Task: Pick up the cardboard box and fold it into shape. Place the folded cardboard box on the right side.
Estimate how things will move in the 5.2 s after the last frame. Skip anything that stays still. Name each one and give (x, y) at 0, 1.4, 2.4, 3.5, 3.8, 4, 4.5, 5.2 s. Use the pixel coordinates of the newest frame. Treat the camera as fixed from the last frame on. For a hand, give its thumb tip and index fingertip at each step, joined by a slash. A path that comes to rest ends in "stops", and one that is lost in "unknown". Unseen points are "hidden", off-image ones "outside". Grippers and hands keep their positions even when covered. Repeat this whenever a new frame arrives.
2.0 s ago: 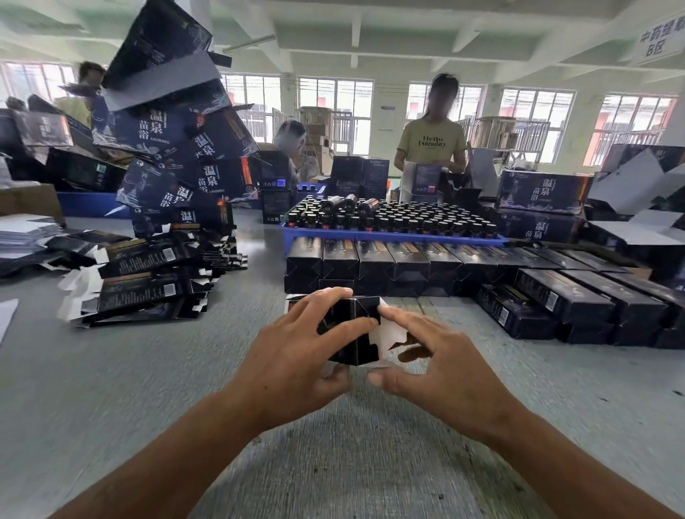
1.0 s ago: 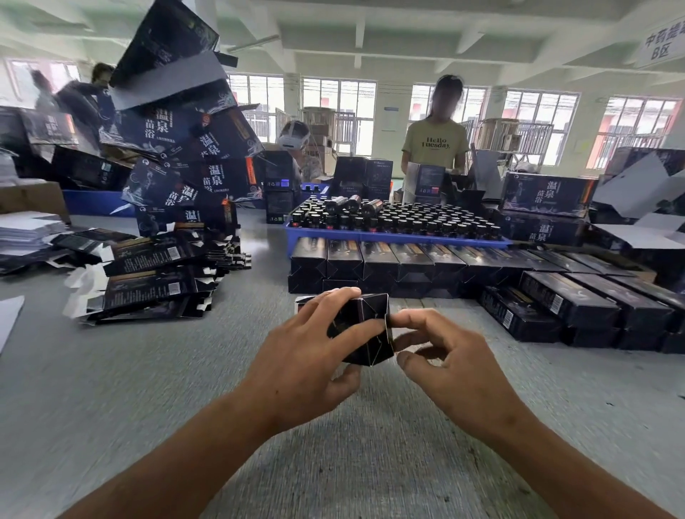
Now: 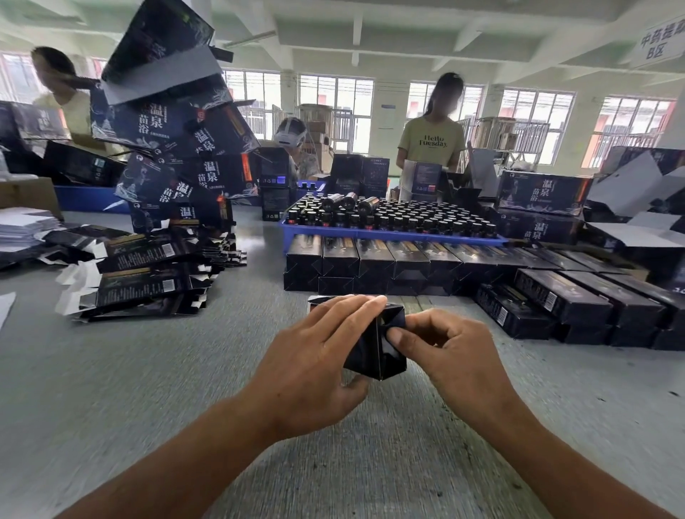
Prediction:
black printed cardboard box: (366, 337) (370, 348) (373, 354) (376, 357) (376, 352) (366, 332) (460, 280) (520, 290)
left hand: (373, 375)/(377, 294) (374, 337)/(350, 272) (354, 307)/(354, 301) (350, 306)/(361, 295) (355, 315)/(360, 286) (348, 321)/(342, 274) (356, 351)/(355, 308) (262, 327)/(257, 303)
right hand: (390, 334)/(391, 329) (404, 317)/(404, 282) (418, 304)/(404, 285) (414, 307)/(402, 293) (403, 308)/(398, 285) (377, 349)/(393, 282) (459, 308)/(469, 284) (395, 355)/(399, 334)

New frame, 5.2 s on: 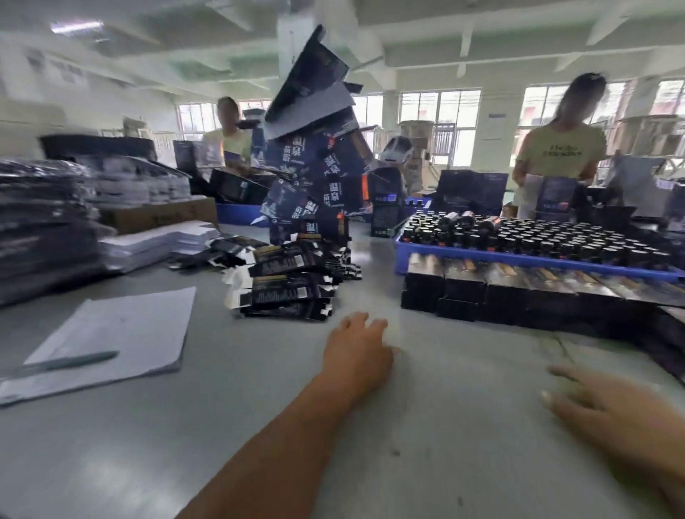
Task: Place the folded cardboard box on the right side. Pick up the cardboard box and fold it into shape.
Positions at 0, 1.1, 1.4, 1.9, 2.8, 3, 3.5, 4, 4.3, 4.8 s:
black printed cardboard box: (278, 292) (344, 326) (343, 330) (340, 336) (474, 352) (504, 366) (519, 361) (522, 363) (518, 363) (513, 364)
black printed cardboard box: hidden (373, 352) (366, 355) (360, 359) (372, 355) stops
left hand: (389, 343)/(383, 319) (398, 350)/(377, 346) (375, 342)/(348, 326) (372, 349)/(338, 317) (484, 404)/(471, 310) (503, 422)/(518, 327) (535, 404)/(560, 336) (517, 405)/(561, 350) (508, 409)/(555, 351) (502, 406)/(545, 352)
right hand: (539, 399)/(541, 374) (545, 401)/(537, 380) (545, 404)/(537, 381) (545, 406)/(535, 383) (589, 361)/(580, 355) (581, 368)/(584, 364) (559, 380)/(568, 340) (573, 367)/(591, 338) (570, 366)/(607, 330) (574, 371)/(571, 345)

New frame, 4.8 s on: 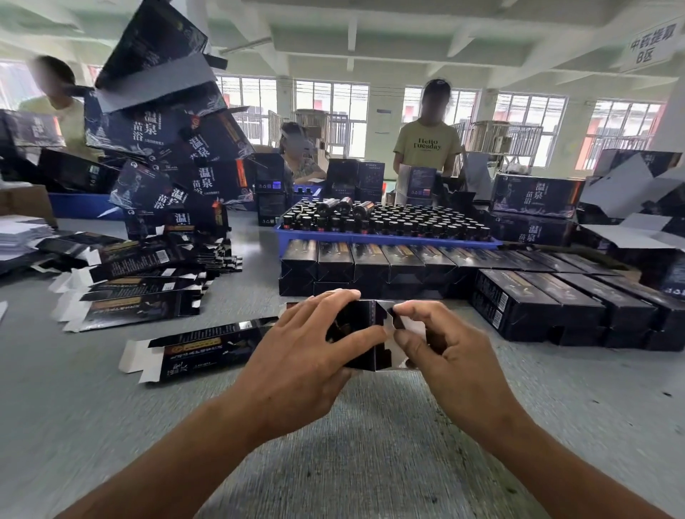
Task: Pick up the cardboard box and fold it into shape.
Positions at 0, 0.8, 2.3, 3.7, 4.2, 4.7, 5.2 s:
black printed cardboard box: (353, 334) (353, 334) (364, 331) (373, 312) (361, 340) (368, 350) (368, 357)
left hand: (349, 374)/(377, 319) (342, 374)/(374, 324) (371, 370)/(364, 283) (348, 347)/(343, 270) (347, 321)/(338, 287) (360, 329)/(338, 286) (357, 325)/(358, 297)
right hand: (398, 332)/(391, 309) (386, 350)/(385, 311) (397, 326)/(390, 317) (405, 356)/(404, 305) (375, 364)/(378, 330) (397, 342)/(401, 313) (403, 325)/(394, 288)

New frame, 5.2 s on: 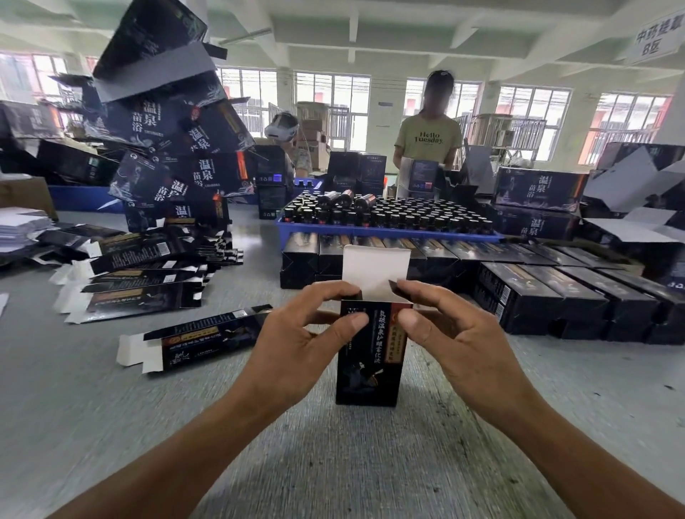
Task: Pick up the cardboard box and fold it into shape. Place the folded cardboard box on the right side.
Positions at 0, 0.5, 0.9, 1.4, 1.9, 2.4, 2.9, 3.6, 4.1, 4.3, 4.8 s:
black printed cardboard box: (371, 348) (372, 351) (374, 352) (375, 352) (372, 340) (443, 300) (460, 309) (480, 316) stops
black printed cardboard box: (199, 339) (199, 339) (199, 339) (199, 339) (199, 339) (199, 339) (199, 339) (250, 348) (306, 354) (338, 362) (341, 338)
left hand: (360, 316)/(361, 288) (357, 309)/(365, 292) (359, 304)/(363, 278) (353, 306)/(366, 283) (360, 319)/(357, 283) (365, 351)/(357, 299) (300, 329)/(290, 287) (311, 371)/(287, 317) (369, 357)/(358, 346) (398, 393)/(394, 338) (374, 376)/(348, 282)
right hand: (406, 316)/(397, 279) (413, 310)/(419, 274) (419, 303)/(410, 287) (413, 308)/(403, 300) (390, 330)/(402, 276) (435, 325)/(448, 303) (446, 329)/(457, 297) (395, 353)/(395, 340) (397, 329)/(390, 340) (400, 349)/(396, 327) (405, 319)/(401, 304)

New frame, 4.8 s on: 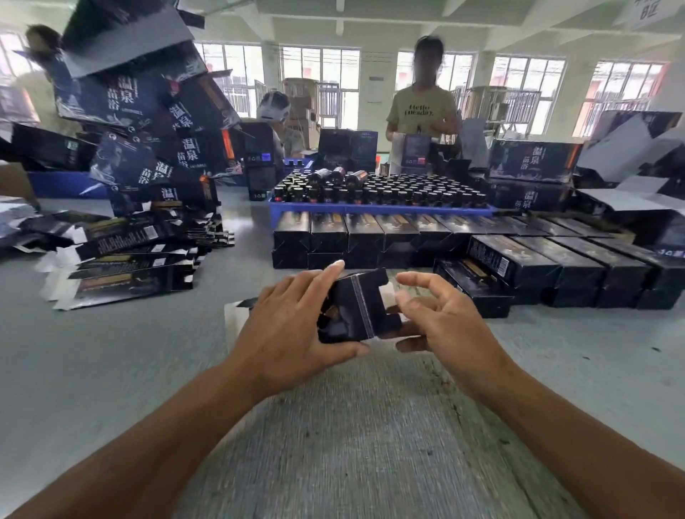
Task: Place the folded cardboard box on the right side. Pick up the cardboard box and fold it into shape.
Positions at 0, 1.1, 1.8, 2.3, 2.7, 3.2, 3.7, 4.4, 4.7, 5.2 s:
black printed cardboard box: (332, 310) (340, 304) (343, 300) (351, 303) (349, 303) (360, 310) (357, 309) (360, 284) (367, 304) (368, 312)
left hand: (367, 348)/(339, 256) (351, 345)/(363, 284) (348, 338)/(365, 290) (352, 344)/(369, 303) (356, 344)/(367, 272) (367, 357)/(367, 264) (368, 353)/(372, 265) (333, 301)/(327, 249) (347, 295)/(340, 260) (350, 308)/(351, 249)
right hand: (398, 292)/(393, 277) (389, 302)/(382, 254) (372, 315)/(375, 273) (377, 319)/(381, 283) (388, 300)/(383, 279) (385, 305)/(385, 295) (376, 308)/(383, 275) (380, 340)/(382, 301) (390, 295)/(397, 263) (394, 296)/(402, 237)

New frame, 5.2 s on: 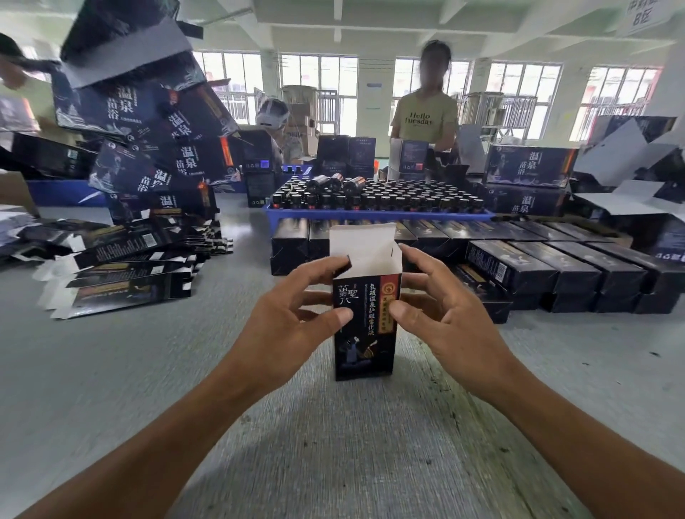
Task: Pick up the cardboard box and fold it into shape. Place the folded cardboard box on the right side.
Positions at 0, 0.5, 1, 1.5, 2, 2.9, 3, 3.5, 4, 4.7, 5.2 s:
black printed cardboard box: (365, 321) (368, 325) (370, 327) (370, 326) (370, 325) (354, 298) (395, 267) (477, 271) (464, 261) stops
left hand: (347, 315)/(348, 257) (351, 319)/(343, 245) (348, 292)/(362, 266) (347, 291)/(359, 268) (343, 281)/(357, 251) (346, 307)/(312, 249) (355, 321)/(328, 259) (355, 332)/(354, 293) (354, 337)/(359, 323) (302, 309)/(295, 292) (202, 302)/(170, 288)
right hand: (391, 303)/(399, 245) (392, 298)/(398, 241) (411, 285)/(388, 261) (411, 275)/(398, 258) (407, 282)/(397, 266) (360, 344)/(370, 289) (395, 306)/(410, 276) (465, 282)/(477, 263) (455, 314)/(458, 294) (450, 335)/(452, 311) (436, 360)/(431, 348)

